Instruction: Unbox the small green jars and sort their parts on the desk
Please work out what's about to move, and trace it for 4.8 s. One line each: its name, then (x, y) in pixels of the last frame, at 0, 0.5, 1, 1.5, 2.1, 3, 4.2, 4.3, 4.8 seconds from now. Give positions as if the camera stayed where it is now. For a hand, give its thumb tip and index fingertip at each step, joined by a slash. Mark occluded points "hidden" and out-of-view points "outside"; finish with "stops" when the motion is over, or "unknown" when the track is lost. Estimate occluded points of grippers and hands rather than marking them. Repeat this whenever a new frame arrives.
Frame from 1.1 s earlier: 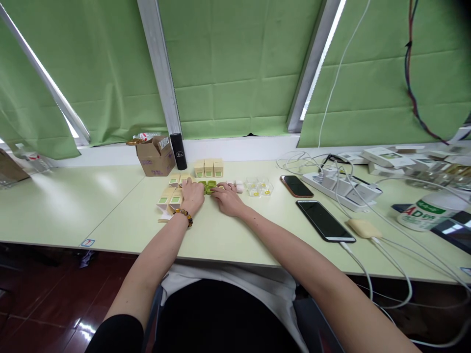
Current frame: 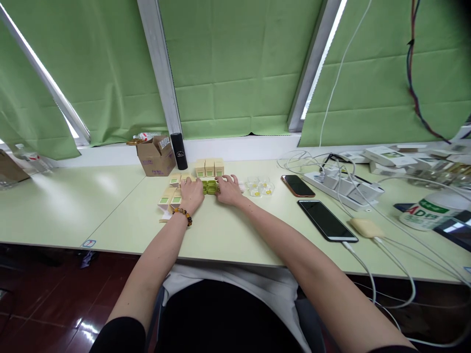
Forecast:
small yellow carton: (219, 168) (219, 168) (219, 168) (219, 168) (221, 171) (228, 200) (231, 192) (232, 188) (232, 188)
left hand: (196, 191)/(198, 186) (198, 190)/(198, 186) (199, 172)/(204, 164) (213, 174)/(217, 160) (217, 175)/(221, 169) (224, 207)/(225, 190) (229, 200)/(225, 188) (227, 195)/(226, 185) (226, 193)/(226, 191)
right hand: (218, 193)/(215, 180) (220, 195)/(216, 187) (224, 218)/(221, 218) (223, 218)/(219, 215) (223, 218)/(218, 213) (237, 208)/(241, 210) (243, 187)/(241, 184) (244, 184)/(243, 180) (238, 194)/(236, 176)

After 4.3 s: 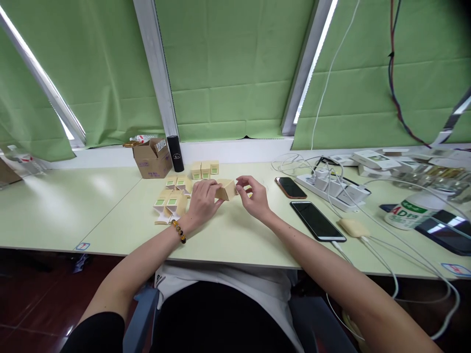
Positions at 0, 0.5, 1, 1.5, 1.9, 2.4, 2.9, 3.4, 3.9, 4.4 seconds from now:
small yellow carton: (226, 190) (226, 189) (227, 193) (226, 193) (223, 193) (223, 191) (224, 192) (222, 191) (214, 182) (210, 178)
green jar top: hidden hidden hidden hidden hidden (225, 192) (227, 193) (230, 191) (237, 186) (225, 207)
clear jar shell: hidden hidden hidden hidden hidden hidden hidden hidden (234, 190) (225, 213)
left hand: (222, 197)/(221, 187) (221, 195)/(221, 193) (221, 198)/(223, 198) (223, 200)/(224, 193) (224, 200)/(224, 189) (223, 199)/(224, 180) (221, 198)/(225, 182) (219, 196)/(227, 184) (210, 190)/(212, 173) (208, 180)/(202, 169)
right hand: (238, 186)/(237, 182) (232, 196)/(230, 178) (230, 200)/(230, 180) (234, 194)/(235, 179) (245, 183)/(246, 173) (243, 191)/(230, 183) (232, 192)/(229, 192) (234, 189)/(236, 192) (243, 182)/(246, 184) (227, 203)/(228, 204)

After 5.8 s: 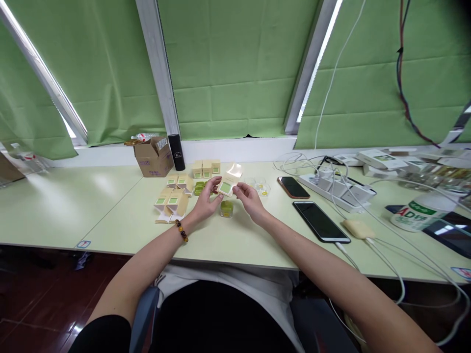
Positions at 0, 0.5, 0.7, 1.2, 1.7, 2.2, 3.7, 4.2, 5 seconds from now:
small yellow carton: (229, 183) (228, 183) (227, 185) (228, 184) (229, 182) (230, 183) (230, 188) (231, 192) (231, 200)
left hand: (225, 194)/(222, 178) (224, 195)/(222, 180) (225, 196)/(221, 181) (223, 197)/(221, 181) (223, 199)/(222, 181) (225, 193)/(223, 179) (229, 197)/(223, 180) (222, 190)/(222, 183) (214, 190)/(218, 193)

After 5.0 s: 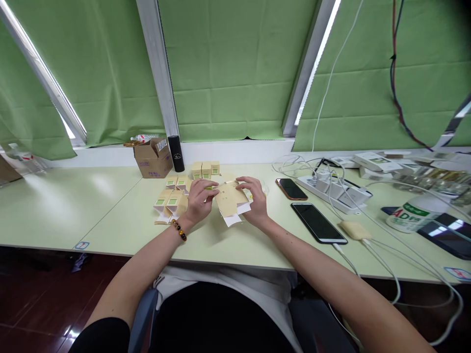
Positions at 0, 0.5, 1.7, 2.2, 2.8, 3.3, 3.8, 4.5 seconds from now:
small yellow carton: (231, 201) (229, 184) (251, 168) (248, 172) stops
green jar top: (226, 208) (226, 208) (226, 208) (226, 208) (226, 207) (224, 193) (228, 190) (229, 194)
clear jar shell: (226, 214) (226, 214) (226, 214) (226, 214) (226, 213) (227, 198) (229, 196) (234, 194)
left hand: (214, 191)/(217, 194) (218, 190)/(218, 190) (217, 190)/(216, 186) (217, 192)/(218, 187) (224, 218)/(228, 202) (228, 198)/(226, 194) (223, 190)/(221, 191) (232, 201)/(226, 190)
right hand: (233, 197)/(238, 190) (237, 190)/(239, 188) (256, 169)/(262, 167) (261, 172)/(259, 172) (242, 191)/(239, 182) (232, 204)/(229, 191) (230, 196)/(229, 188) (227, 200)/(234, 188)

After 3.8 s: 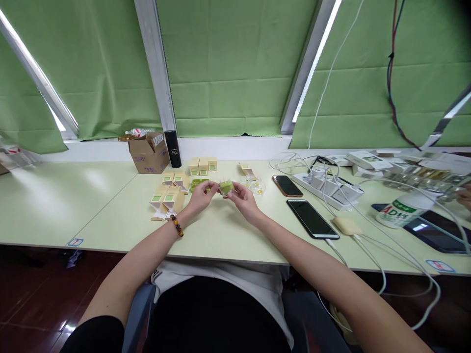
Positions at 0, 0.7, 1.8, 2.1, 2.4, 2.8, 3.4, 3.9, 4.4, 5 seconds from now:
green jar top: (226, 186) (226, 190) (224, 194) (222, 193) (221, 192) (207, 182) stops
clear jar shell: (227, 192) (231, 190) (229, 195) (227, 195) (227, 195) (229, 194) (259, 180) (262, 194) (262, 194) (256, 195)
left hand: (220, 186)/(218, 188) (229, 197)/(223, 186) (221, 191)/(223, 191) (220, 189)/(219, 194) (218, 186)/(216, 191) (204, 173)/(204, 181) (206, 176)/(204, 182) stops
right hand: (227, 193)/(226, 185) (225, 197)/(231, 184) (223, 202)/(222, 188) (220, 201)/(221, 188) (221, 200)/(222, 189) (226, 198)/(228, 185) (261, 185)/(259, 174) (268, 197)/(263, 189) (268, 197)/(263, 187) (262, 199)/(251, 193)

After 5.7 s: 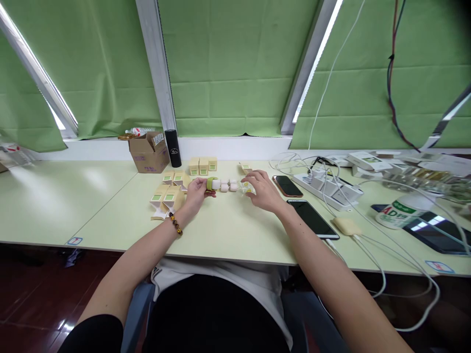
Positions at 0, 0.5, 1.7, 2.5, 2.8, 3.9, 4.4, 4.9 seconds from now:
green jar top: (210, 183) (218, 191) (228, 190) (228, 194) (227, 196) (233, 185) (241, 178) (251, 171)
white inner pot: (216, 184) (223, 191) (223, 191) (225, 195) (224, 196) (214, 181) (206, 175) (234, 187)
left hand: (210, 177)/(208, 183) (223, 187)/(217, 191) (223, 195)/(227, 186) (226, 199)/(227, 192) (224, 198)/(225, 196) (216, 184)/(215, 178) (203, 172)/(207, 174) (233, 192)/(233, 190)
right hand: (248, 194)/(240, 183) (220, 198)/(223, 184) (227, 194)/(224, 184) (228, 194)/(220, 187) (229, 196)/(217, 190) (231, 192)/(229, 180) (241, 179)/(241, 174) (252, 173)/(253, 168)

